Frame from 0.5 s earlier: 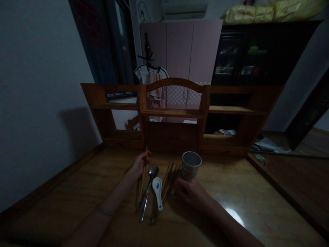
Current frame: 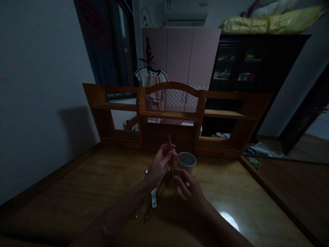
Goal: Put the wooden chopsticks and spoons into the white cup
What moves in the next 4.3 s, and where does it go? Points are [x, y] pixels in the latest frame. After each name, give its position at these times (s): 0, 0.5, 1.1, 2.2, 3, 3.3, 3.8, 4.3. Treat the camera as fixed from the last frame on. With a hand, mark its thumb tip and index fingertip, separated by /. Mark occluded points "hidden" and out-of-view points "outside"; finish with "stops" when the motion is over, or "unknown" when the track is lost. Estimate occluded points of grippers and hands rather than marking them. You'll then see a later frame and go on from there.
pair of light wooden chopsticks: [173, 165] [169, 171] [173, 167] [173, 169] [185, 163] [185, 163] [184, 162] [179, 164]
single wooden chopstick: hidden hidden hidden hidden [158, 186] [159, 183] [160, 169] [158, 155]
white ceramic spoon: [154, 197] [154, 197] [154, 197] [154, 197] [154, 197] [154, 197] [152, 191] [144, 203]
left hand: [174, 152]/[175, 147] [172, 173]/[175, 177] [171, 177]/[177, 176] [173, 179]/[180, 175] [164, 173]/[161, 173] [161, 175]/[160, 175] [163, 164]/[164, 166] [160, 158]/[162, 153]
right hand: [177, 178]/[175, 173] [175, 184]/[175, 186] [172, 185]/[171, 185] [170, 188]/[167, 185] [179, 175]/[179, 177] [179, 175]/[179, 178] [178, 176]/[179, 180] [175, 179]/[176, 183]

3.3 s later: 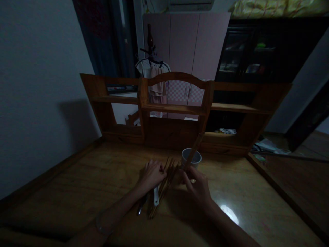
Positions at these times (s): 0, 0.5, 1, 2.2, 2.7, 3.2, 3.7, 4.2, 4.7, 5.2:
pair of light wooden chopsticks: [190, 160] [189, 159] [184, 161] [178, 165] [178, 166] [173, 162] [180, 164] [180, 164] [179, 164] [177, 161]
single wooden chopstick: [161, 180] [163, 165] [161, 151] [176, 163] [176, 164] [171, 160] [178, 163] [178, 163] [178, 162] [175, 160]
white ceramic spoon: [156, 194] [154, 188] [147, 201] stops
left hand: [164, 171]/[163, 171] [166, 160]/[167, 162] [164, 154]/[166, 148] [179, 176]/[181, 172] [179, 181]/[182, 170] [178, 176]/[180, 169] [180, 181]/[183, 175] [181, 181]/[184, 176] [181, 181]/[183, 175] [180, 177]/[181, 171]
right hand: [183, 172]/[183, 176] [183, 173]/[183, 178] [180, 177]/[180, 181] [176, 179]/[174, 182] [176, 180]/[176, 187] [173, 186]/[171, 188] [173, 187]/[175, 192] stops

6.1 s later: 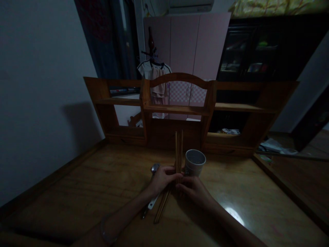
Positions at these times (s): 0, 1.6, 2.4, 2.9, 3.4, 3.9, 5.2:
pair of light wooden chopsticks: [178, 161] [168, 171] [160, 151] [197, 183] [210, 199] [208, 203] [195, 147]
left hand: [183, 175]/[184, 171] [170, 180]/[170, 173] [161, 150]/[162, 145] [204, 195]/[207, 183] [211, 221]/[213, 214] [207, 230]/[210, 227] [199, 223]/[202, 213]
right hand: [178, 185]/[179, 191] [178, 186]/[185, 199] [179, 182]/[183, 192] [203, 179]/[198, 185] [219, 194]/[210, 177] [217, 208]/[213, 204] [194, 139]/[198, 141]

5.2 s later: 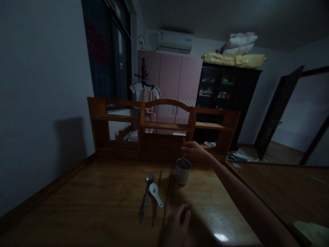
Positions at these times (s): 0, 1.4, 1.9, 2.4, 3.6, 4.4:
pair of dark wooden chopsticks: [172, 185] [172, 185] [172, 185] [171, 182] [197, 188] [201, 192]
left hand: [188, 211]/[189, 206] [190, 211]/[195, 215] [191, 213]/[195, 216] [189, 217]/[192, 217] [192, 220]/[196, 216] [190, 218]/[196, 214]
right hand: [182, 149]/[185, 151] [179, 151]/[182, 154] [190, 149]/[189, 151] [174, 188]/[175, 190] [195, 201]/[185, 197] [197, 191]/[190, 198]

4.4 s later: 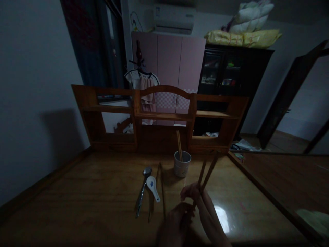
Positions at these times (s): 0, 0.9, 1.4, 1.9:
pair of dark wooden chopsticks: [202, 188] [207, 198] [204, 194] [206, 197]
left hand: [189, 215]/[195, 211] [191, 212]/[196, 219] [195, 219]/[199, 217] [198, 221]/[201, 226]
right hand: [196, 188]/[188, 195] [216, 177]/[211, 178] [202, 170]/[207, 183] [201, 175]/[206, 188]

